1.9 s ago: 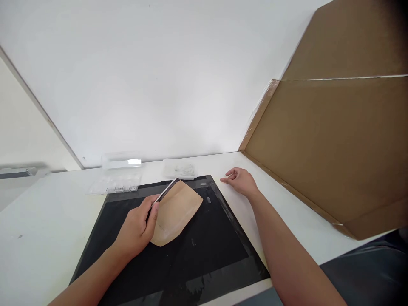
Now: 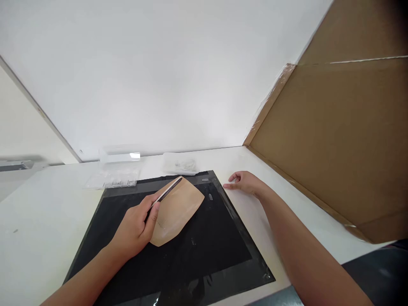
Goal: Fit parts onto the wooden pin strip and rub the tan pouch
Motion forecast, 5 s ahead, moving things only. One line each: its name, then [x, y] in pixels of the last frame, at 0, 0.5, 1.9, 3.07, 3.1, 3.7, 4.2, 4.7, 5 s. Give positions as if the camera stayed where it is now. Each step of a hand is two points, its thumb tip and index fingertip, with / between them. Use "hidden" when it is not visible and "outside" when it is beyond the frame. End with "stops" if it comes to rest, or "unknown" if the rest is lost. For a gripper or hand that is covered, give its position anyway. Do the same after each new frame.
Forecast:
right hand: [222, 188]/[230, 182] [218, 182]/[229, 179] [207, 173]/[216, 172] [207, 166]/[210, 169] [208, 165]/[210, 169] [233, 148]/[230, 165] [242, 152]/[231, 173] [215, 160]/[210, 167] [212, 164]/[204, 170]

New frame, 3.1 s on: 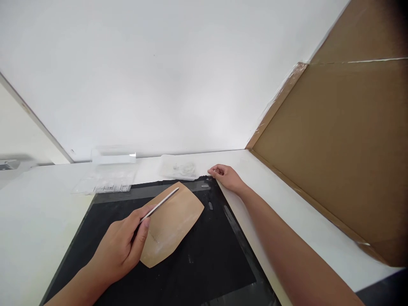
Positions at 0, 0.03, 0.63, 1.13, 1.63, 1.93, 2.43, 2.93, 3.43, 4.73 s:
right hand: [208, 170]/[211, 174] [208, 170]/[211, 174] [238, 154]/[233, 172] [249, 160]/[234, 182] [217, 165]/[211, 173] [213, 170]/[205, 175] [216, 170]/[209, 178] [228, 163]/[223, 167] [227, 166]/[223, 168] [212, 172]/[209, 173]

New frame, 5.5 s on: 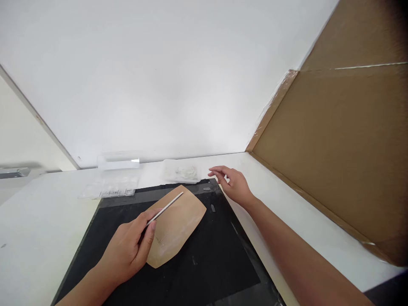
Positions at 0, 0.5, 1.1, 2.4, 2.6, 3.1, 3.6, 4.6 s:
thin dark strip with a pale edge: [163, 211] [163, 208] [163, 205] [174, 212] [177, 213] [175, 213] [172, 213] [169, 212]
left hand: [153, 224]/[161, 208] [153, 222]/[161, 207] [153, 220]/[162, 205] [161, 231]/[171, 213] [163, 234]/[174, 214] [162, 230]/[173, 215] [165, 229]/[177, 210] [163, 225]/[178, 221]
right hand: [216, 173]/[209, 171] [213, 176]/[208, 176] [214, 177]/[211, 180] [187, 206]/[191, 207] [188, 207]/[191, 209] [189, 207]/[189, 209] [185, 202]/[189, 204] [180, 204]/[182, 208]

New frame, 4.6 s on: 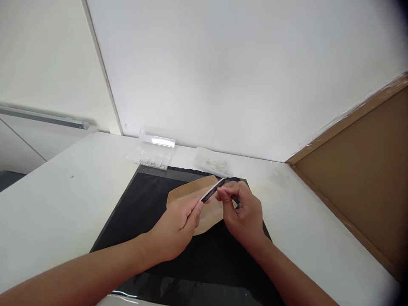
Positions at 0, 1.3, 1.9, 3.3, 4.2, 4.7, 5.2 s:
thin dark strip with a pale edge: [210, 193] [214, 193] [221, 200] [206, 183] [201, 178] [215, 194] [216, 194]
left hand: [205, 202]/[215, 204] [204, 206]/[216, 205] [205, 213]/[211, 216] [191, 197]/[201, 186] [188, 190]/[196, 183] [196, 206]/[207, 196] [197, 206]/[205, 198]
right hand: [220, 189]/[222, 194] [221, 196]/[222, 198] [229, 196]/[231, 199] [215, 208]/[224, 213] [228, 193]/[234, 197] [226, 196]/[232, 201] [227, 197]/[236, 192]

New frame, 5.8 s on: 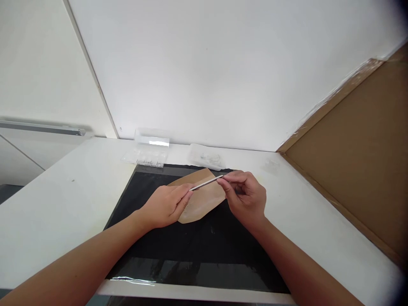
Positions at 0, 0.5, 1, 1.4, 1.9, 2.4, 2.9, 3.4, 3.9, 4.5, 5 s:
left hand: [190, 195]/[197, 190] [191, 195]/[198, 191] [196, 194]/[206, 190] [197, 192]/[205, 189] [197, 192]/[205, 189] [198, 192]/[206, 190] [197, 192]/[205, 191] [197, 192]/[202, 197] [198, 193]/[200, 203] [196, 194]/[199, 200] [191, 189]/[195, 191]
right hand: [221, 180]/[226, 178] [218, 179]/[224, 182] [215, 177]/[219, 182] [211, 179]/[214, 184] [209, 178]/[213, 184] [212, 177]/[217, 182] [208, 179]/[214, 185] [209, 179]/[217, 187] [213, 177]/[218, 183] [224, 174]/[230, 178] [228, 170]/[233, 170]

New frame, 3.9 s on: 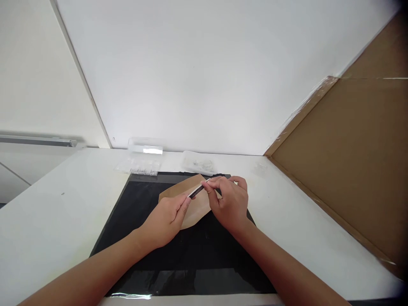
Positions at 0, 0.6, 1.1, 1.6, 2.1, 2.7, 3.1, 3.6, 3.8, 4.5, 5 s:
thin dark strip with a pale edge: [199, 190] [199, 190] [194, 183] [197, 186] [198, 188] [198, 189] [197, 188] [196, 187] [196, 188] [196, 189] [189, 182]
left hand: [191, 199]/[194, 209] [189, 200]/[193, 206] [184, 195]/[188, 197] [186, 197]/[189, 203] [188, 198]/[192, 203] [188, 200]/[192, 205] [188, 199]/[190, 206] [188, 199]/[190, 206] [188, 199]/[190, 205] [188, 200]/[191, 204] [181, 191]/[184, 197]
right hand: [205, 182]/[210, 188] [215, 179]/[221, 183] [218, 175]/[223, 175] [212, 183]/[215, 184] [205, 186]/[207, 188] [205, 185]/[206, 190] [202, 189]/[200, 193] [203, 186]/[204, 192] [203, 186]/[205, 192] [205, 185]/[210, 190] [213, 179]/[217, 183]

